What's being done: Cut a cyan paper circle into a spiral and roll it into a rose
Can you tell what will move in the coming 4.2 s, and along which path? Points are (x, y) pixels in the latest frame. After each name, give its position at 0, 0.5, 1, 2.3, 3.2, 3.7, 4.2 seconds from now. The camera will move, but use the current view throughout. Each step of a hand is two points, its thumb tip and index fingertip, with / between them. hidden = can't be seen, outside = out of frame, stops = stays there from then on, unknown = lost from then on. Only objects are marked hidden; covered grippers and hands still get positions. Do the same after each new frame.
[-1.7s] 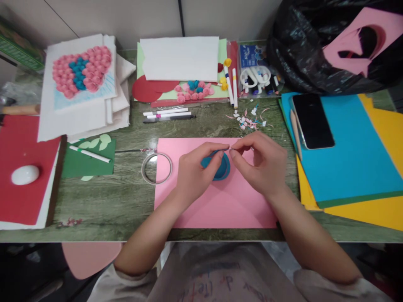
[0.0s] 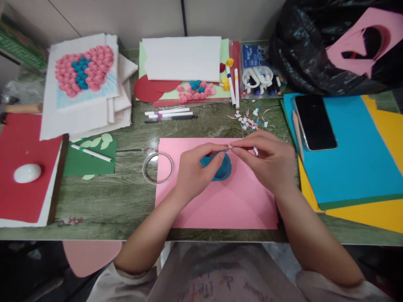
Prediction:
left hand: (223, 155)/(229, 151) (222, 154)/(228, 150) (223, 155)/(230, 150) (231, 163)/(236, 156) (237, 166)/(241, 162) (239, 168)/(243, 164) (231, 156)/(233, 158)
right hand: (235, 148)/(230, 147) (233, 150)/(232, 150) (233, 151)/(234, 153) (232, 156)/(239, 158) (237, 158)/(248, 162) (235, 157)/(251, 162) (230, 163)/(241, 156)

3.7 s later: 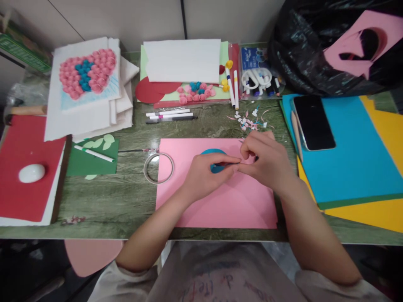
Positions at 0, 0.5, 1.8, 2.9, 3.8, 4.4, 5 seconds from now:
cyan paper spiral: (217, 167) (220, 173) (222, 173) (224, 176) (220, 177) stops
left hand: (238, 168)/(242, 163) (231, 156)/(232, 158) (223, 148)/(241, 152) (239, 167)/(231, 141) (230, 163)/(225, 141) (234, 162)/(224, 137) (237, 168)/(232, 143)
right hand: (234, 157)/(250, 161) (230, 162)/(240, 156) (230, 153)/(242, 156) (232, 157)/(243, 163) (228, 158)/(228, 159) (229, 154)/(225, 154) (229, 158)/(239, 164)

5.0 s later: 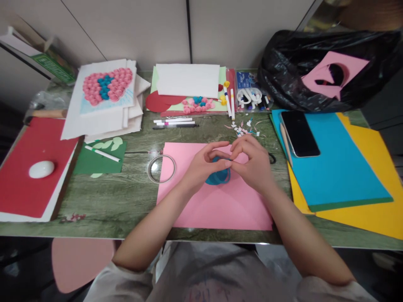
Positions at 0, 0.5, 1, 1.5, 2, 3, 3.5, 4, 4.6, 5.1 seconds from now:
left hand: (232, 164)/(228, 145) (223, 158)/(222, 141) (222, 158)/(220, 142) (230, 162)/(227, 145) (229, 163)/(228, 149) (227, 158)/(223, 142) (228, 161)/(227, 145) (227, 162)/(225, 149) (223, 156)/(221, 142) (226, 158)/(225, 143)
right hand: (226, 157)/(234, 162) (225, 156)/(224, 156) (224, 155)/(216, 151) (227, 153)/(223, 143) (229, 155)/(218, 148) (226, 153)/(223, 137) (228, 155)/(221, 141) (226, 156)/(216, 146) (226, 154)/(217, 143) (227, 153)/(220, 139)

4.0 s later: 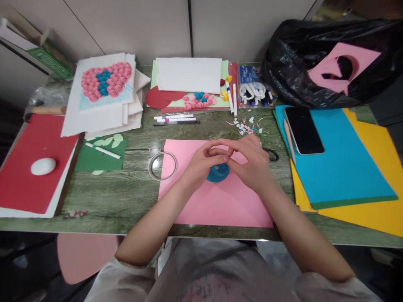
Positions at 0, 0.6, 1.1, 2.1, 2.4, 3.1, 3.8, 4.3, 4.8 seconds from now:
left hand: (230, 160)/(228, 146) (225, 154)/(223, 139) (228, 156)/(227, 140) (226, 152)/(223, 139) (228, 153)/(224, 139) (232, 158)/(229, 145) (226, 151)/(221, 139) (231, 156)/(226, 139) (233, 161)/(232, 146)
right hand: (228, 154)/(218, 143) (228, 152)/(219, 140) (229, 150)/(223, 136) (228, 152)/(220, 136) (228, 150)/(224, 133) (227, 151)/(219, 140) (229, 149)/(222, 135) (228, 149)/(228, 131) (227, 152)/(221, 140)

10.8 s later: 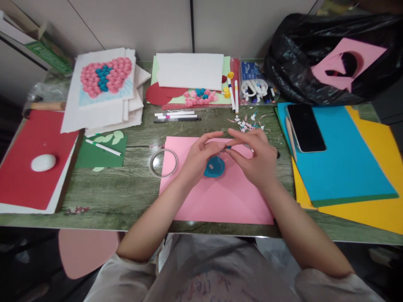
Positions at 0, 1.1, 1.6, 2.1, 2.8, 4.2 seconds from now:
cyan paper spiral: (214, 166) (213, 166) (212, 166) (209, 163) hidden (236, 128)
left hand: (223, 145)/(224, 135) (227, 152)/(226, 138) (225, 146)/(225, 136) (207, 132)/(208, 123) unknown
right hand: (228, 148)/(228, 129) (230, 149)/(223, 134) (228, 150)/(225, 131) (219, 150)/(216, 130) unknown

